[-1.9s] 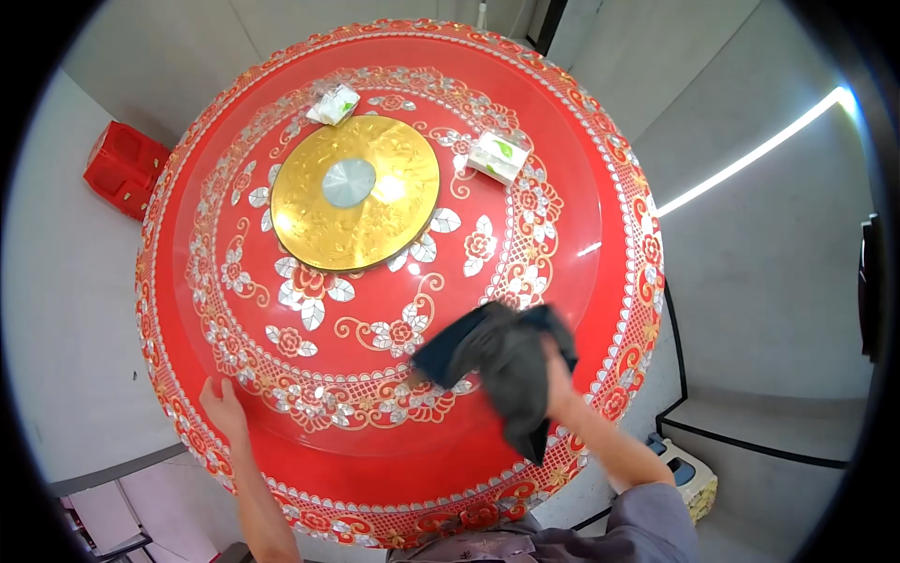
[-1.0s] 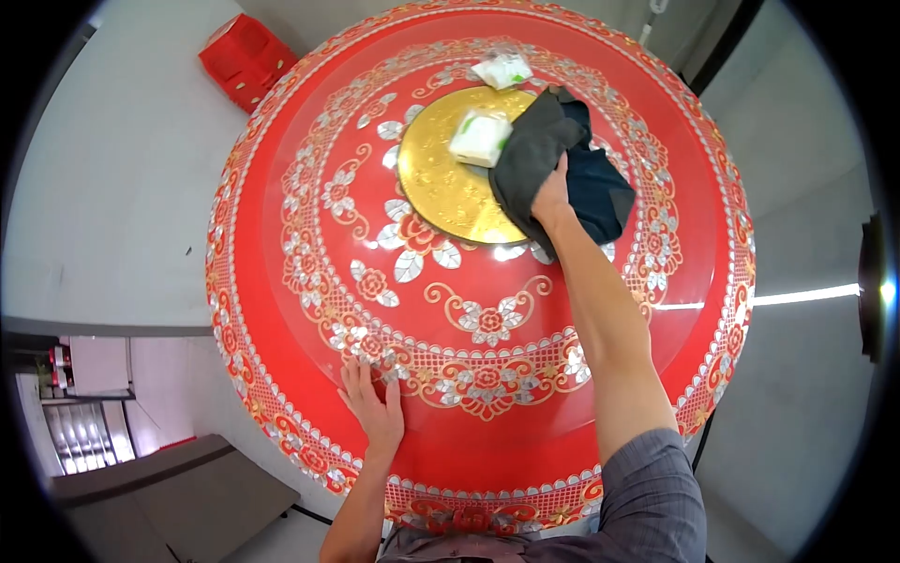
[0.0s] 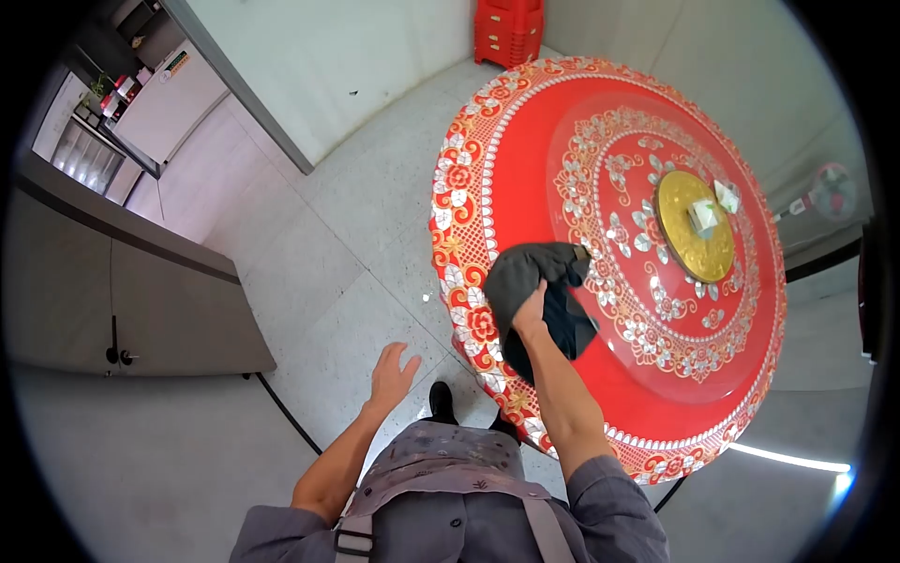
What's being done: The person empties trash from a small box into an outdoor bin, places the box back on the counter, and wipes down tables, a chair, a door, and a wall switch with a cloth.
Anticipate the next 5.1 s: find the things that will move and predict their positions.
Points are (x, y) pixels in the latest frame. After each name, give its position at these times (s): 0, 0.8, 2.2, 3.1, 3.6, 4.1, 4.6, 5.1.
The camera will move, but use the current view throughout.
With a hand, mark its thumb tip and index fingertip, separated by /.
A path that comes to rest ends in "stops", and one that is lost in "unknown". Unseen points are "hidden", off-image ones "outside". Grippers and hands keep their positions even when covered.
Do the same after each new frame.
dark grey cleaning cloth: (537, 298) (511, 207) (215, 81) (194, 23) outside (228, 49) (241, 112) (207, 58)
left hand: (417, 360)/(406, 347) (340, 327)/(340, 336) (228, 219)/(234, 228) (197, 45)/(188, 39) (173, 3)/outside (211, 77)/(214, 62) (214, 110)/(221, 104) (203, 116)/(204, 119)
right hand: (498, 303)/(502, 277) (485, 201)/(492, 187) (210, 70)/(208, 81) (191, 29)/(187, 24) outside (229, 52)/(234, 48) (244, 105)/(244, 107) (213, 51)/(211, 54)

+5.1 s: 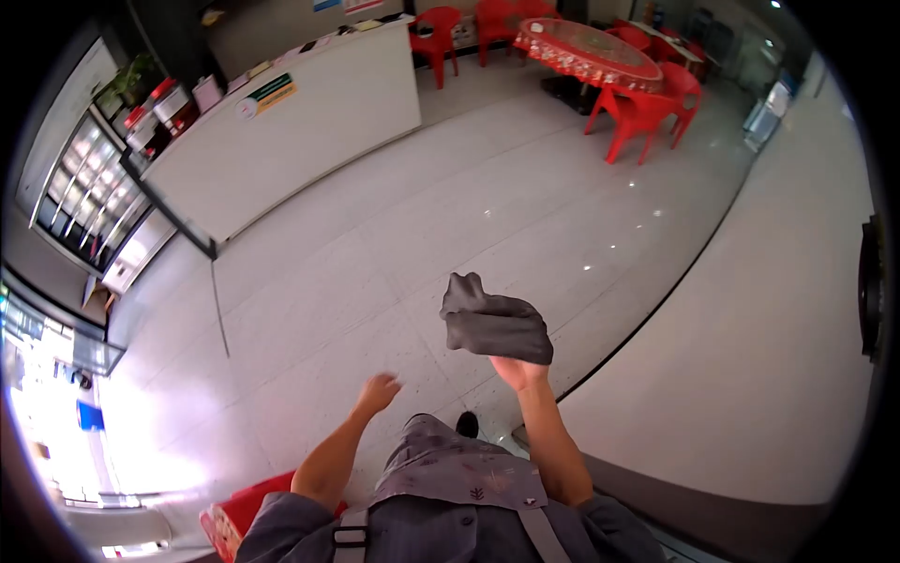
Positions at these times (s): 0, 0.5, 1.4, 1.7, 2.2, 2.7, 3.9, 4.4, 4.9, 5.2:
dark grey cleaning cloth: (494, 324) (524, 207) (642, 118) (649, 124) (678, 97) (704, 96) (655, 86) (627, 119) (649, 121) (651, 98)
red plastic armchair: (633, 120) (633, 120) (633, 120) (633, 120) (633, 120) (633, 120) (620, 133) stops
left hand: (400, 388)/(394, 384) (371, 331)/(365, 332) (515, 192)/(507, 197) (530, 179)/(526, 182) (636, 119)/(629, 123) (655, 96)/(650, 109) (629, 94)/(624, 97) stops
right hand: (526, 319)/(501, 306) (506, 209)/(511, 193) (628, 118)/(633, 111) (649, 122)/(650, 122) (673, 96)/(675, 95) (697, 94)/(698, 93) (652, 85)/(650, 86) (634, 119)/(632, 120) (650, 124)/(649, 127) (651, 95)/(647, 98)

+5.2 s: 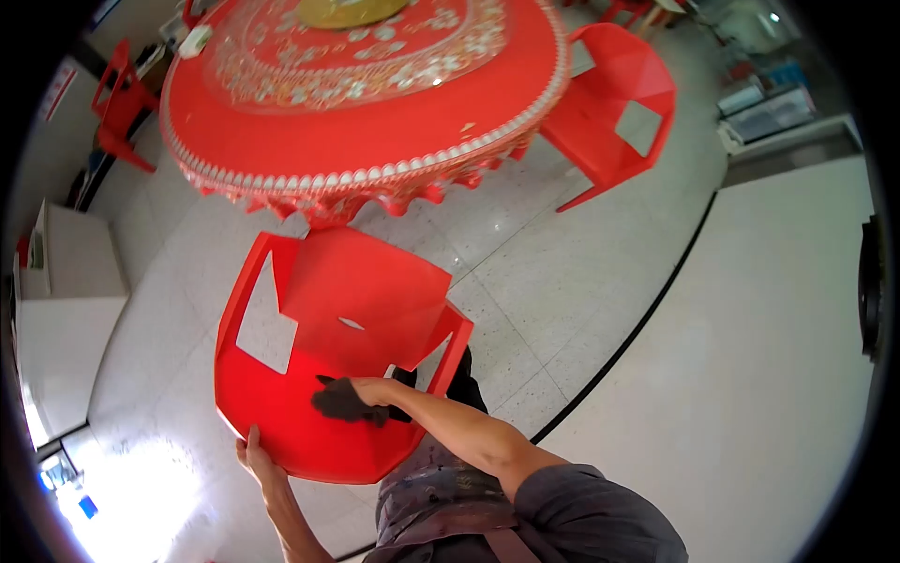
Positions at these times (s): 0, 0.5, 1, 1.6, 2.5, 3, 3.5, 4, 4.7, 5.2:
dark grey cleaning cloth: (347, 401) (651, 343) (735, 361) (753, 264) (768, 134) (755, 110) (764, 115) (785, 122) (817, 160) (801, 177)
red plastic armchair: (337, 355) (346, 289) (296, 240) stops
left hand: (254, 425)/(249, 422) (302, 376)/(304, 373) (546, 332)/(528, 345) (599, 231)/(591, 240) (690, 122)/(685, 124) (681, 100)/(681, 101) (729, 95)/(727, 95) (710, 89)/(709, 89) (737, 103)/(735, 103) (749, 122)/(747, 120)
right hand: (341, 406)/(335, 397) (620, 376)/(629, 340) (726, 354)/(732, 351) (752, 256)/(751, 254) (763, 129)/(765, 128) (755, 105)/(750, 101) (763, 110)/(761, 110) (782, 118)/(783, 117) (816, 157)/(818, 162) (797, 172)/(799, 177)

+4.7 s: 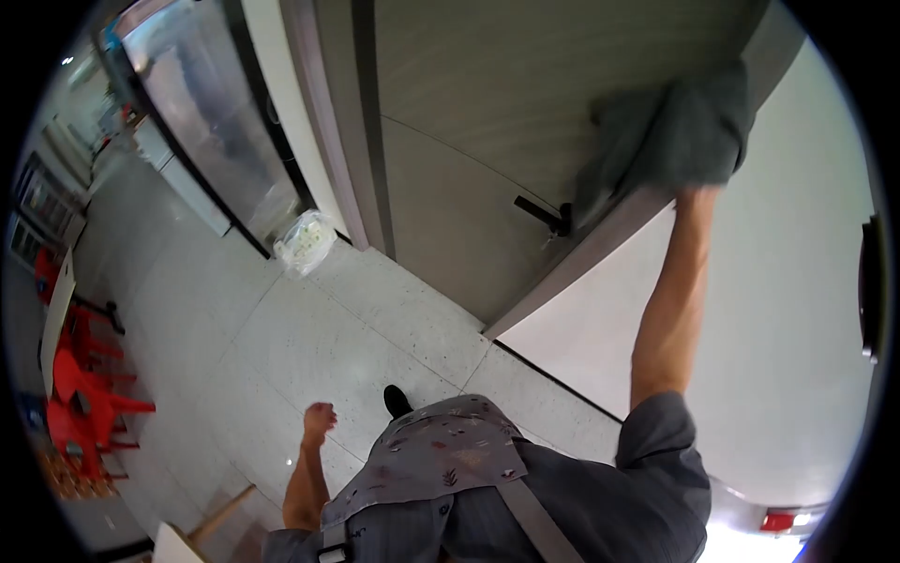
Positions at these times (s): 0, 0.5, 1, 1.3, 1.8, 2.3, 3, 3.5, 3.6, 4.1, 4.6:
dark grey cleaning cloth: (668, 138) (580, 180) outside outside (421, 131) (497, 173) (520, 255) (535, 189) (536, 191) (549, 164) (558, 145)
grey-brown door with black handle: (506, 127) (506, 127) (506, 127) (506, 127) (506, 127) (506, 127) (514, 75) (502, 38) (499, 31) (480, 19) (485, 29)
left hand: (329, 404)/(332, 408) (348, 328)/(348, 336) (334, 269)/(332, 280) (344, 236)/(343, 244) (318, 204)/(319, 211) (459, 180)/(461, 177) (551, 222)/(544, 222) (562, 147)/(557, 148) (560, 137)/(555, 138) (542, 105)/(541, 104) (535, 95)/(533, 92)
right hand: (657, 139)/(657, 120) (556, 187)/(565, 177) outside outside (412, 122)/(412, 115) (490, 157)/(499, 149) (506, 229)/(511, 235) (532, 175)/(527, 180) (541, 179)/(535, 182) (532, 149)/(539, 153) (544, 138)/(556, 143)

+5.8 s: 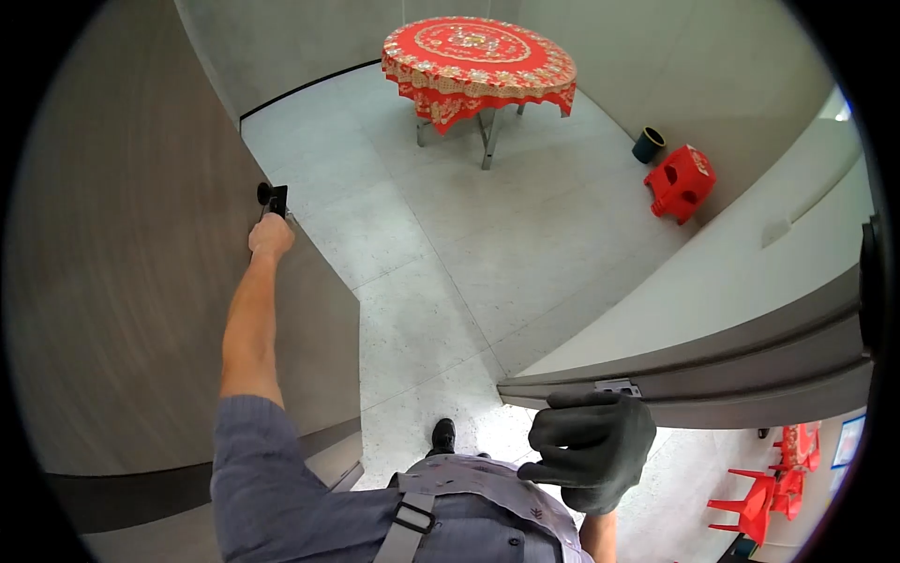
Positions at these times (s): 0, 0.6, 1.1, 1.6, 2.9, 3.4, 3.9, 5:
dark grey cleaning cloth: (591, 448) (525, 237) (502, 133) (529, 98) (528, 61) (499, 72) (436, 45) (415, 50)
grey-brown door with black handle: (141, 274) (122, 312) (151, 291) (296, 249) stops
left hand: (280, 227)/(271, 226) (264, 244)/(251, 247) (248, 254)/(244, 266) (387, 207)/(382, 207) (443, 67)/(432, 61) (424, 56)/(417, 52) (422, 53)/(416, 51) (400, 45)/(395, 45)
right hand: (583, 420)/(591, 402) (519, 226)/(518, 217) (500, 130)/(497, 125) (528, 92)/(533, 91) (505, 61)/(510, 58) (506, 71)/(494, 72) (435, 44)/(428, 48) (398, 66)/(400, 62)

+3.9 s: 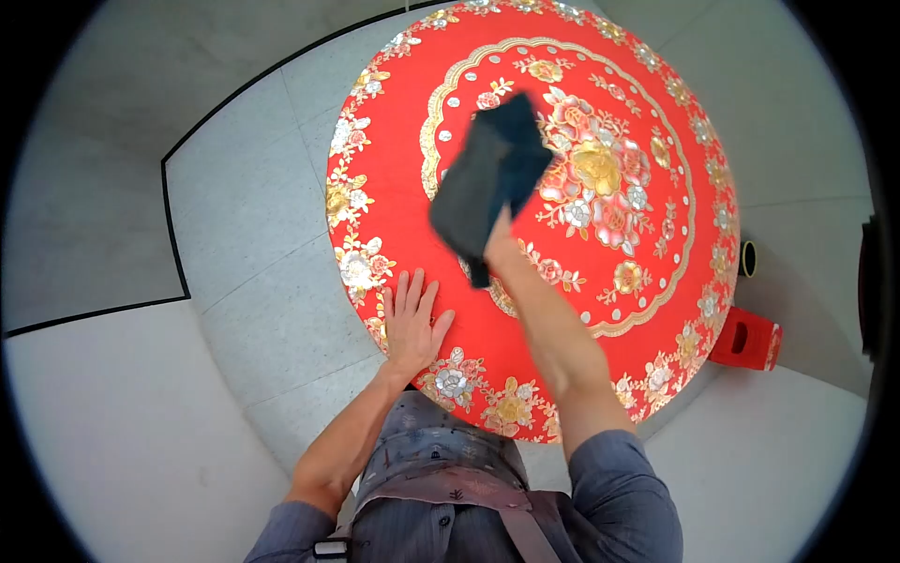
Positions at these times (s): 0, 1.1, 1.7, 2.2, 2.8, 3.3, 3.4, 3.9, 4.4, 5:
dark grey cleaning cloth: (491, 180) (427, 315) (414, 190) (526, 178) (416, 84) (413, 63) (442, 25) (564, 143) (614, 186) (553, 14)
left hand: (449, 313)/(431, 282) (376, 338)/(361, 306) (278, 204)/(279, 187) (282, 122)/(288, 112) (332, 34)/(346, 31) (373, 8)/(399, 4) (394, 2)/outside (538, 22)/(567, 25) (556, 29)/(582, 32) outside
right hand: (491, 183)/(465, 176) (381, 321)/(385, 288) (369, 227)/(384, 203) (490, 142)/(517, 139) (360, 88)/(385, 78) (387, 44)/(411, 42) (420, 18)/(443, 21) (568, 128)/(578, 149) (618, 158)/(628, 174) outside/(554, 10)

